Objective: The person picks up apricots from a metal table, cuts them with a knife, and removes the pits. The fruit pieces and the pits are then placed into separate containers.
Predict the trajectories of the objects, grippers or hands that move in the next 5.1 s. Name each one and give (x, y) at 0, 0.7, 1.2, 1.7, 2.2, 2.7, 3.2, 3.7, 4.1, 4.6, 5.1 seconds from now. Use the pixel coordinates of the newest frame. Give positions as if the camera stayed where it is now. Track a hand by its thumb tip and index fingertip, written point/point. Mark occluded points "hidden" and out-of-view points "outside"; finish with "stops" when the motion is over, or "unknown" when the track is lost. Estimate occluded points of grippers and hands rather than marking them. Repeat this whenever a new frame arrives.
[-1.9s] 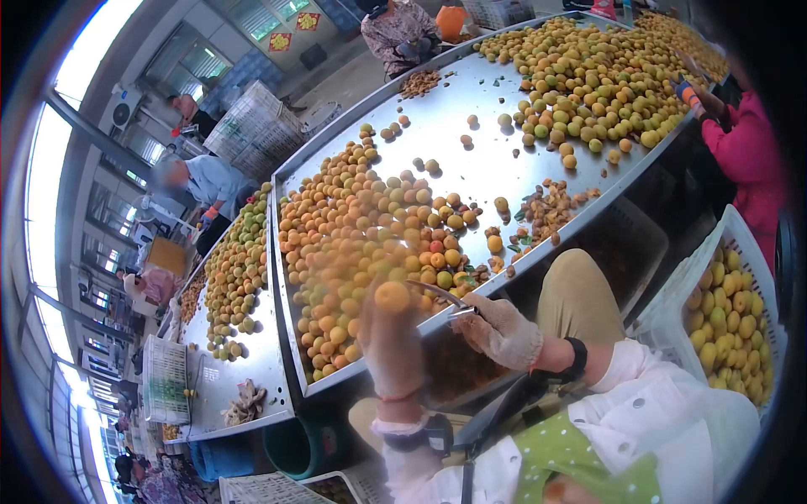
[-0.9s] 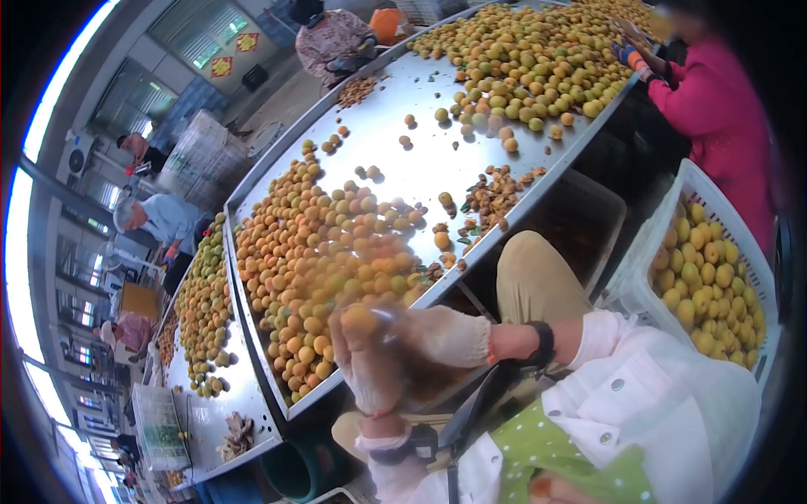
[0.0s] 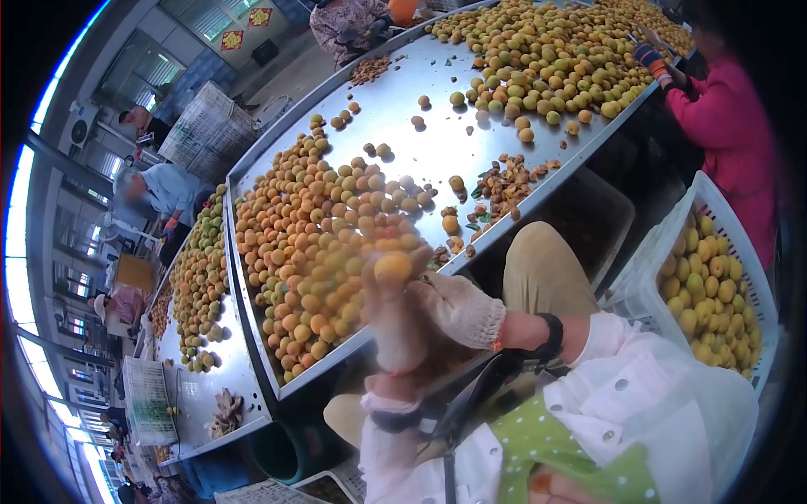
curved knife with red handle: (417, 275) (372, 255) (348, 244) (408, 185) (422, 189) (496, 134) (441, 208) (523, 127) (468, 139) (488, 128) (475, 127)
orange apricot: (393, 267) (376, 251) (341, 282) (392, 288) (398, 274) (441, 238) (432, 229) (409, 245) (411, 288) (413, 344) hidden
left hand: (396, 270)/(397, 248) (358, 244)/(382, 234) (312, 272)/(344, 269) (395, 280)/(387, 270) (389, 266)/(398, 257) (407, 228)/(441, 221) (430, 223)/(447, 224) (422, 238)/(414, 246) (365, 235)/(353, 235) (402, 329)/(393, 319) (325, 254)/(326, 242)
right hand: (416, 293)/(413, 293) (377, 263)/(399, 287) (350, 251)/(363, 268) (389, 212)/(385, 211) (399, 212)/(398, 217) (466, 151)/(475, 167) (454, 230)/(460, 237) (511, 147)/(513, 149) (455, 159)/(455, 164) (468, 146)/(467, 151) (459, 147)/(458, 151)

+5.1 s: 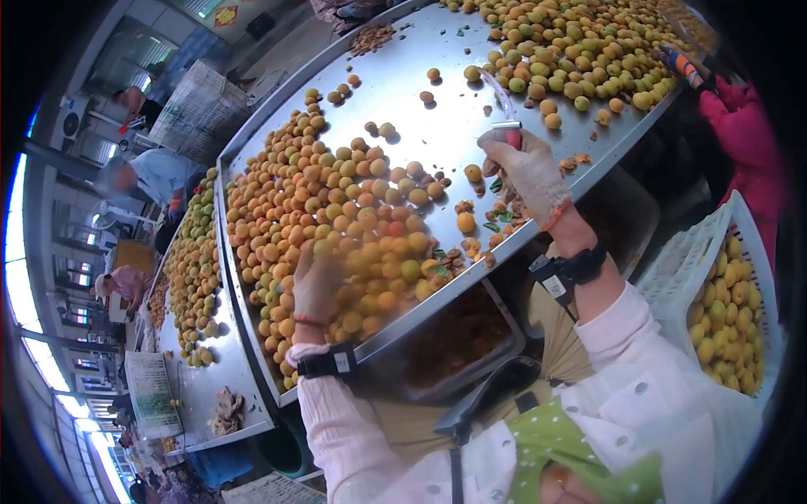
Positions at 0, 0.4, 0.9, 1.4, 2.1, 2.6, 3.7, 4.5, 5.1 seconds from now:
curved knife with red handle: (509, 117) (503, 123) (441, 150) (420, 176) (413, 169) (367, 307) (373, 339) (376, 330) (368, 309)
yellow-orange apricot: hidden (291, 428) (375, 462) hidden hidden hidden hidden hidden hidden
orange apricot: hidden hidden hidden hidden hidden (311, 335) (330, 345) (350, 333) (352, 308)
left hand: (322, 258)/(322, 243) (284, 434)/(287, 414) (367, 464)/(373, 462) (322, 491)/(327, 487) (276, 323)/(274, 317) (313, 343)/(316, 326) (325, 353)/(321, 332) (337, 339)/(347, 316) (343, 311)/(363, 305)
right hand: (488, 142)/(485, 147) (480, 155)/(479, 156) (424, 185)/(428, 182) (409, 203)/(408, 200) (406, 192)/(414, 195) (377, 328)/(376, 321) (384, 358)/(397, 344) (387, 355)/(377, 350) (386, 330)/(394, 323)

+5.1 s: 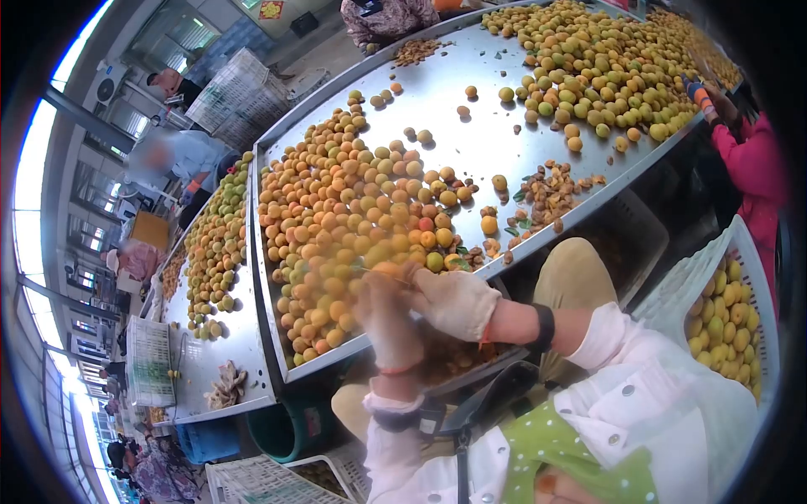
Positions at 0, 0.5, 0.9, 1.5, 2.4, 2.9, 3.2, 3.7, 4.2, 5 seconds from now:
curved knife with red handle: (398, 280) (409, 266) (412, 252) (437, 213) (520, 183) (572, 156) (622, 133) (550, 166) (499, 195) (520, 179)
orange apricot: (386, 275) (402, 259) (395, 264) (415, 238) (464, 266) (519, 234) (552, 204) (498, 195) (481, 212) hidden
left hand: (379, 275)/(395, 274) (414, 271)/(410, 257) (394, 268)/(397, 252) (405, 261)/(402, 245) (467, 264)/(463, 252) (523, 226)/(523, 212) (545, 202)/(547, 192) (503, 202)/(497, 186) (495, 203)/(492, 195) (409, 271)/(404, 268)
right hand: (413, 300)/(419, 297) (418, 282)/(428, 277) (418, 271)/(423, 265) (425, 227)/(424, 240) (485, 188)/(489, 217) (548, 155)/(558, 175) (589, 133)/(586, 148) (538, 187)/(542, 183) (508, 209)/(512, 204) (516, 191)/(532, 191)

